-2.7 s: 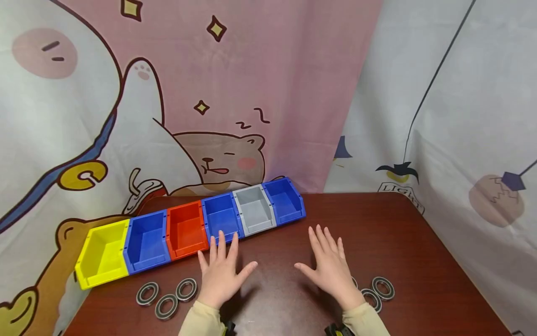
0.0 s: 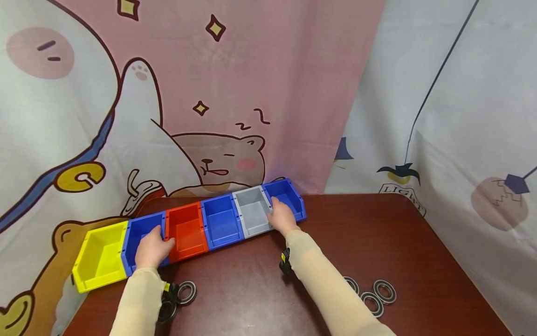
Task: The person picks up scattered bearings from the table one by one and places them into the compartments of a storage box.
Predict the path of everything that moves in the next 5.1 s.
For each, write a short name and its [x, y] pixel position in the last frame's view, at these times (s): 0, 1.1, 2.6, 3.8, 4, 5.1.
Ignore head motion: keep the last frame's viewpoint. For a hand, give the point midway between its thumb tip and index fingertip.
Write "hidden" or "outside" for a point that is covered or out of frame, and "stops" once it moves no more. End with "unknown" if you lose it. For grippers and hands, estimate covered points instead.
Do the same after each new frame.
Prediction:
row of joined multicolored plastic bins: [204, 225] [229, 221] [281, 229] stops
left hand: [166, 235] [191, 224] [247, 225] stops
right hand: [273, 206] [307, 207] [362, 229] [361, 231] [364, 233] [383, 278]

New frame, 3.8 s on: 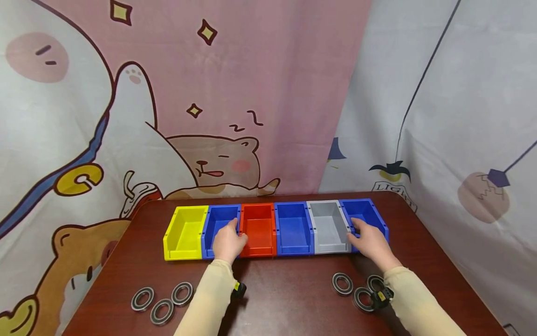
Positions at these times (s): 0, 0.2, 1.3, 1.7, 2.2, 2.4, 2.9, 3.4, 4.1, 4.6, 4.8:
steel ball bearing: [377, 284] [377, 284] [377, 284] [377, 284] [376, 286] [376, 286] [378, 285] [380, 272] [368, 230] [360, 224] [359, 225]
right hand: [354, 228] [356, 230] [375, 273] [376, 285] [374, 289] [373, 289] [375, 288] [376, 272] [366, 231] [359, 225] [357, 226]

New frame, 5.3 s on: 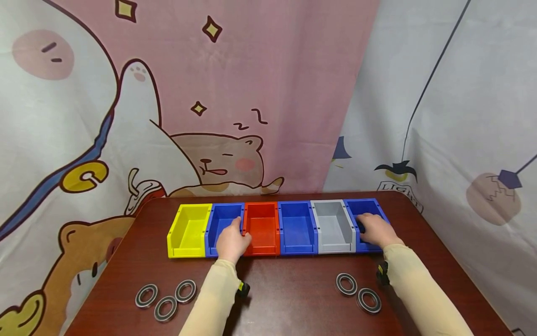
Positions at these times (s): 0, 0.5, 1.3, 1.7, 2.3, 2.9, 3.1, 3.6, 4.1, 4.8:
steel ball bearing: [369, 300] [369, 300] [369, 300] [369, 300] [369, 300] [369, 300] [369, 300] [368, 300] [368, 300] [369, 281]
right hand: [361, 227] [362, 228] [368, 231] [377, 237] [377, 256] [365, 280] [362, 288] [362, 303] [365, 304] [364, 282]

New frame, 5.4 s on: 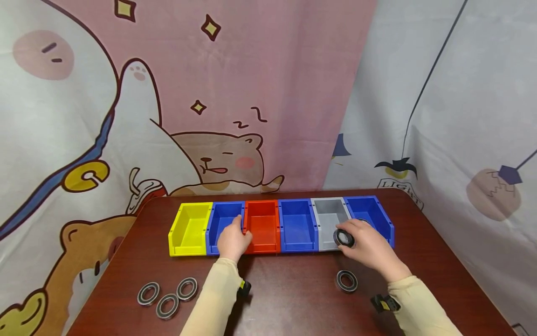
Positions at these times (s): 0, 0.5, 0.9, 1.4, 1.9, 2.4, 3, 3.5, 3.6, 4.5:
steel ball bearing: [344, 238] [336, 223] [331, 224] stops
right hand: [341, 238] [335, 224] [330, 224] [329, 225] [328, 227] [327, 229] [329, 225] [336, 224] [338, 224] [346, 247]

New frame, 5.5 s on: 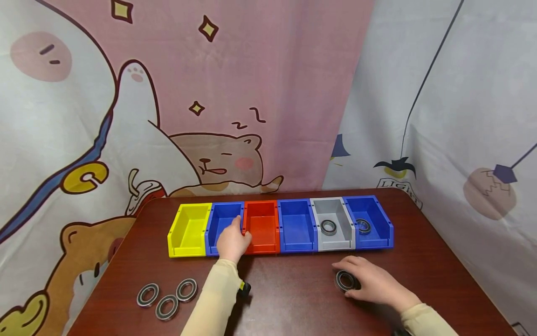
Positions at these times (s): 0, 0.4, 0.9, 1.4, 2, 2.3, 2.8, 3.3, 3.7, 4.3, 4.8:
steel ball bearing: [346, 280] [346, 280] [346, 282] [337, 274] [315, 250] [307, 237] [297, 227] [292, 226] stops
right hand: [343, 282] [343, 285] [343, 285] [334, 276] [310, 252] [303, 239] [295, 228] [291, 227] [292, 230] [293, 231] [291, 227]

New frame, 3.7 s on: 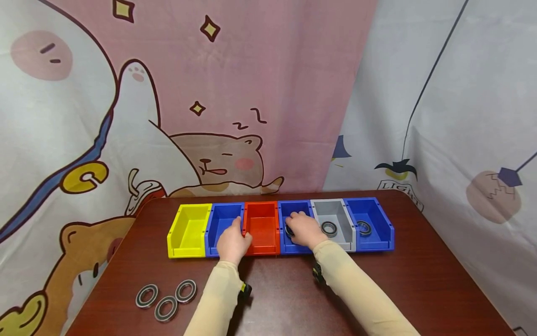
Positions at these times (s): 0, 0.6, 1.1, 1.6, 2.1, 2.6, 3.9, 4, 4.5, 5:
left hand: [246, 226] [246, 226] [246, 226] [246, 227] [246, 227] [246, 227] [246, 227] [246, 227] [246, 230] [247, 242]
right hand: [293, 231] [294, 232] [291, 229] [301, 220] [334, 215] [376, 212] [392, 222] stops

